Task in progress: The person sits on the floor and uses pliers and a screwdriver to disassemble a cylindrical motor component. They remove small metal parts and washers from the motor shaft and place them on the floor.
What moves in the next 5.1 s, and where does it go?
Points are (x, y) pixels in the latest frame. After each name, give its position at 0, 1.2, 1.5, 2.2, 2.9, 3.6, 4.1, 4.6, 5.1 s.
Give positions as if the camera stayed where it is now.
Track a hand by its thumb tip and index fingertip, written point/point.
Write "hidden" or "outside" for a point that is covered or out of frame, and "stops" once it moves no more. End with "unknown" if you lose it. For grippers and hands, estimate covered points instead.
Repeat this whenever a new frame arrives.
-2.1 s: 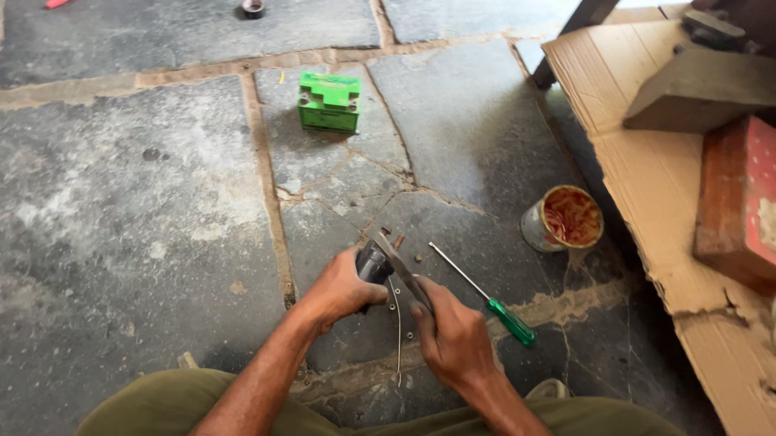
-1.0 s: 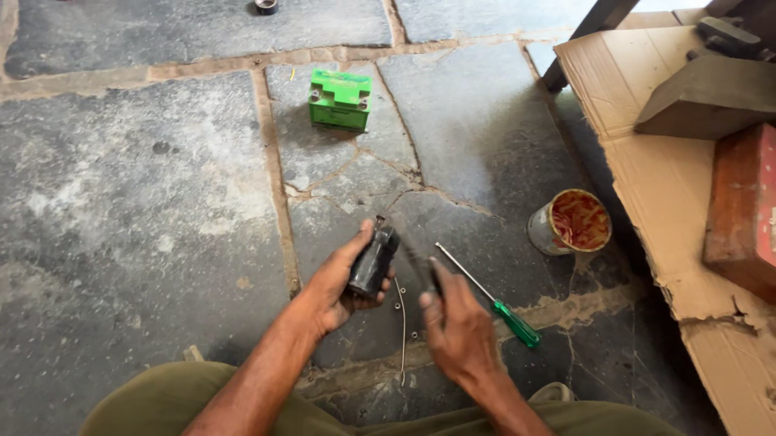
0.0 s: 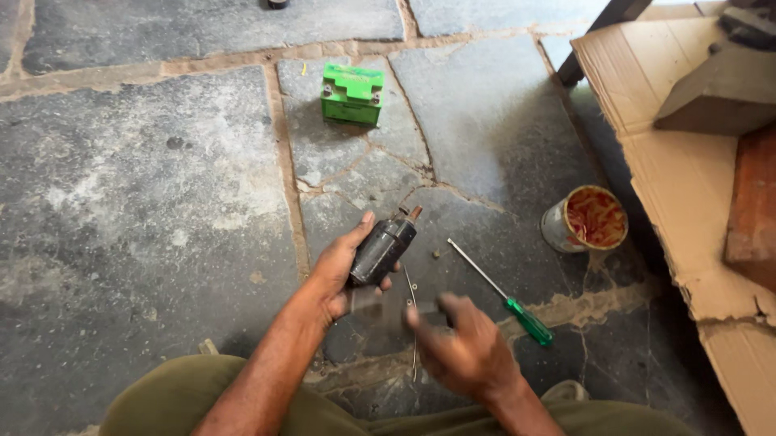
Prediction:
black cylindrical motor solenoid: (382, 249) (384, 257) (384, 255) (374, 256) (381, 249) (388, 236) (393, 235) (374, 227) (387, 246)
steel pliers with one red grip: (418, 315) (422, 321) (419, 320) (430, 264) (422, 296) (475, 253) (485, 251) (455, 249) (443, 257)
left hand: (364, 216)/(390, 242) (366, 216)/(389, 243) (366, 218)/(388, 245) (365, 214)/(386, 240) (366, 211)/(389, 241) (422, 271)/(397, 215) (395, 262)/(389, 216) (389, 255)/(369, 223) (407, 272)/(389, 242)
right hand: (429, 321)/(421, 290) (431, 318)/(431, 277) (421, 321)/(415, 280) (434, 309)/(440, 262) (429, 310)/(434, 262) (486, 267)/(462, 276) (465, 278)/(488, 239) (441, 282)/(456, 248) (438, 287)/(447, 249)

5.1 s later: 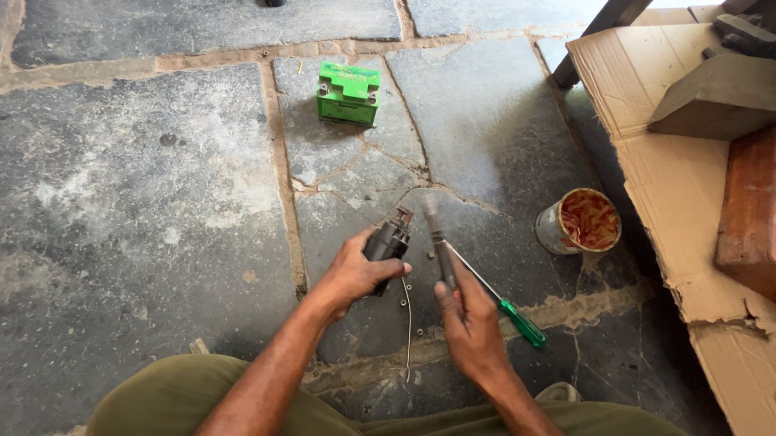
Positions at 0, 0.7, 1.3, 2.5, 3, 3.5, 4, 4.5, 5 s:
black cylindrical motor solenoid: (387, 247) (378, 251) (381, 253) (374, 236) (382, 250) (386, 255) (381, 258) (389, 254) (384, 257)
steel pliers with one red grip: (444, 259) (417, 277) (430, 275) (428, 265) (456, 249) (382, 362) (460, 252) (416, 329) (455, 264)
left hand: (407, 274)/(389, 243) (382, 268)/(366, 230) (382, 274)/(366, 236) (370, 210)/(387, 229) (373, 214)/(395, 239) (378, 217)/(397, 244) stops
right hand: (438, 290)/(448, 252) (426, 310)/(434, 270) (431, 303)/(439, 264) (433, 299)/(442, 261) (443, 289)/(459, 249) (414, 327)/(425, 289) (452, 293)/(468, 265) (426, 313)/(451, 275) (447, 296)/(465, 267)

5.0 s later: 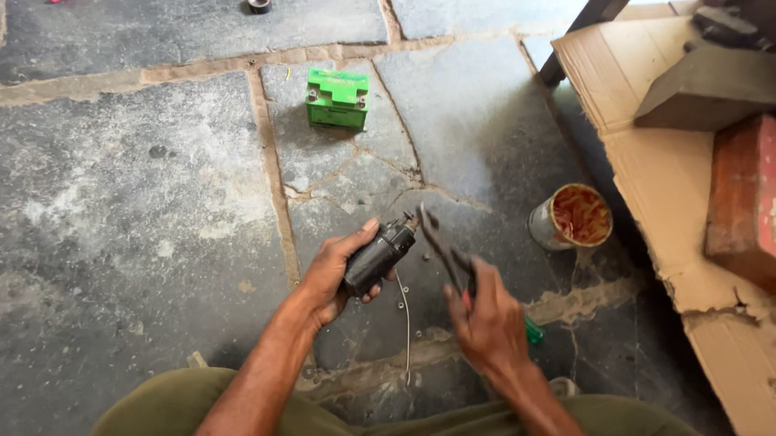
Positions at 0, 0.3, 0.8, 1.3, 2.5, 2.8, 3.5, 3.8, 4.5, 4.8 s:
black cylindrical motor solenoid: (378, 257) (376, 254) (382, 246) (379, 247) (375, 249) (374, 249) (384, 239) stops
steel pliers with one red grip: (451, 260) (420, 276) (418, 287) (464, 278) (438, 260) (465, 255) (494, 241) (453, 259) (422, 265) (432, 260)
left hand: (373, 218)/(395, 243) (373, 215)/(394, 242) (369, 216)/(391, 243) (369, 215)/(391, 238) (370, 216)/(392, 237) (366, 214)/(389, 233) (401, 252)/(396, 230) (408, 257)/(380, 230) (399, 274)/(386, 222) (399, 271)/(380, 231)
right hand: (444, 293)/(461, 263) (427, 319)/(443, 284) (430, 314)/(439, 280) (451, 296)/(466, 267) (436, 300)/(455, 268) (454, 280)/(470, 256) (487, 260)/(469, 262) (447, 281)/(452, 265) (431, 298)/(443, 271) (439, 289)/(447, 273)

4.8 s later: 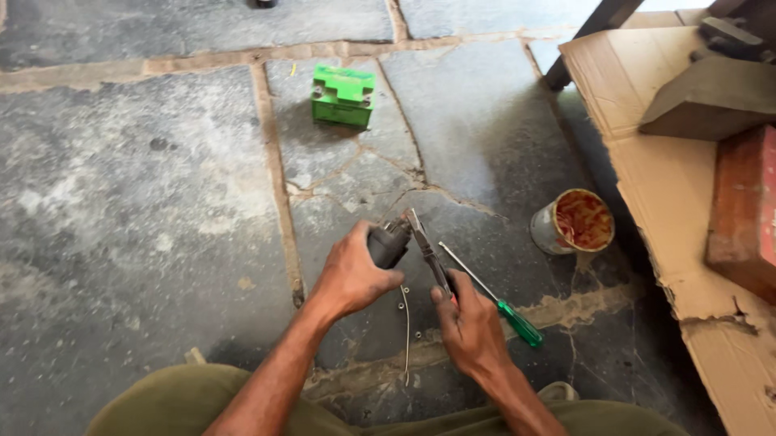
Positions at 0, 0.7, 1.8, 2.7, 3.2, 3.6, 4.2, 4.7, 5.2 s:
black cylindrical motor solenoid: (387, 246) (342, 223) (352, 242) (357, 248) (359, 248) (364, 249) (359, 249) (367, 245) (366, 248)
steel pliers with one red grip: (434, 263) (384, 326) (380, 353) stops
green-handled screwdriver: (497, 300) (497, 300) (442, 316) (444, 310) (430, 316) (435, 320) (522, 291) (485, 318) (470, 321)
left hand: (401, 273)/(383, 232) (360, 249)/(322, 219) (374, 268)/(335, 231) (366, 274)/(350, 234) (363, 275)/(347, 231) (360, 274)/(351, 227) (373, 236)/(366, 226) (368, 210)/(381, 225) (385, 230)/(373, 220)
right hand: (441, 292)/(449, 276) (388, 342)/(412, 330) (455, 346)/(437, 303) (442, 324)/(431, 301) (429, 343)/(419, 311) (429, 346)/(427, 311) (508, 308)/(510, 280) (474, 341)/(469, 303) (470, 349)/(463, 310)

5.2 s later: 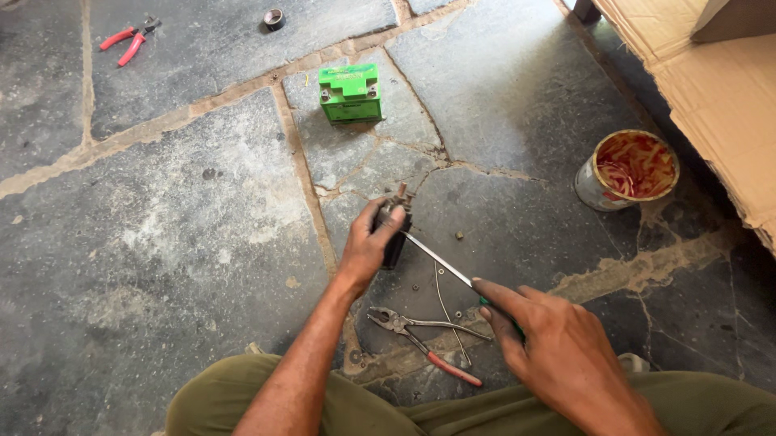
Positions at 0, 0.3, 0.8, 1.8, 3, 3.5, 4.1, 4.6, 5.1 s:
black cylindrical motor solenoid: (390, 233) (395, 224) (397, 224) (404, 239) (429, 275) (424, 259) (406, 243) (394, 229) (399, 235)
steel pliers with one red grip: (420, 337) (420, 337) (420, 337) (420, 337) (420, 337) (420, 337) (420, 337) (434, 323) (401, 320)
green-handled screwdriver: (474, 288) (482, 292) (478, 292) (479, 256) (462, 249) (469, 242) (491, 266) stops
left hand: (400, 213)/(397, 205) (412, 221)/(391, 207) (416, 229)/(388, 207) (398, 205)/(417, 221) (433, 242)/(446, 249) (450, 263)/(430, 251) (423, 249)/(419, 234) (385, 200)/(407, 209) (381, 192)/(416, 209)
right hand: (484, 317)/(479, 279) (481, 309)/(473, 279) (474, 310)/(473, 287) (475, 267)/(489, 255) (455, 260)/(457, 244) (467, 260)/(465, 235) (448, 318)/(470, 288) (438, 336)/(443, 312) (414, 344)/(415, 292)

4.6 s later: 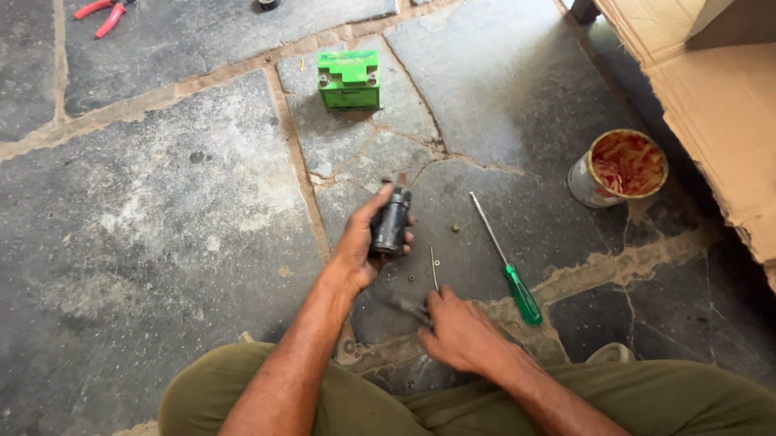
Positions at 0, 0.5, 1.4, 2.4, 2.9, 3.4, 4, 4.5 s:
steel pliers with one red grip: (427, 317) (399, 313) (454, 244) (455, 239) (477, 230) (428, 276) (473, 232) (447, 244)
left hand: (384, 193)/(404, 203) (381, 185)/(413, 203) (392, 194)/(420, 215) (394, 197)/(421, 220) (393, 199)/(418, 214) (393, 191)/(420, 210) (398, 192)/(414, 220) (399, 191)/(411, 223)
right hand: (431, 330)/(436, 306) (413, 338)/(414, 286) (465, 268)/(476, 250) (467, 270)/(476, 244) (475, 249)/(478, 233) (440, 300)/(452, 260) (465, 265)/(482, 240) (454, 275)/(470, 247)

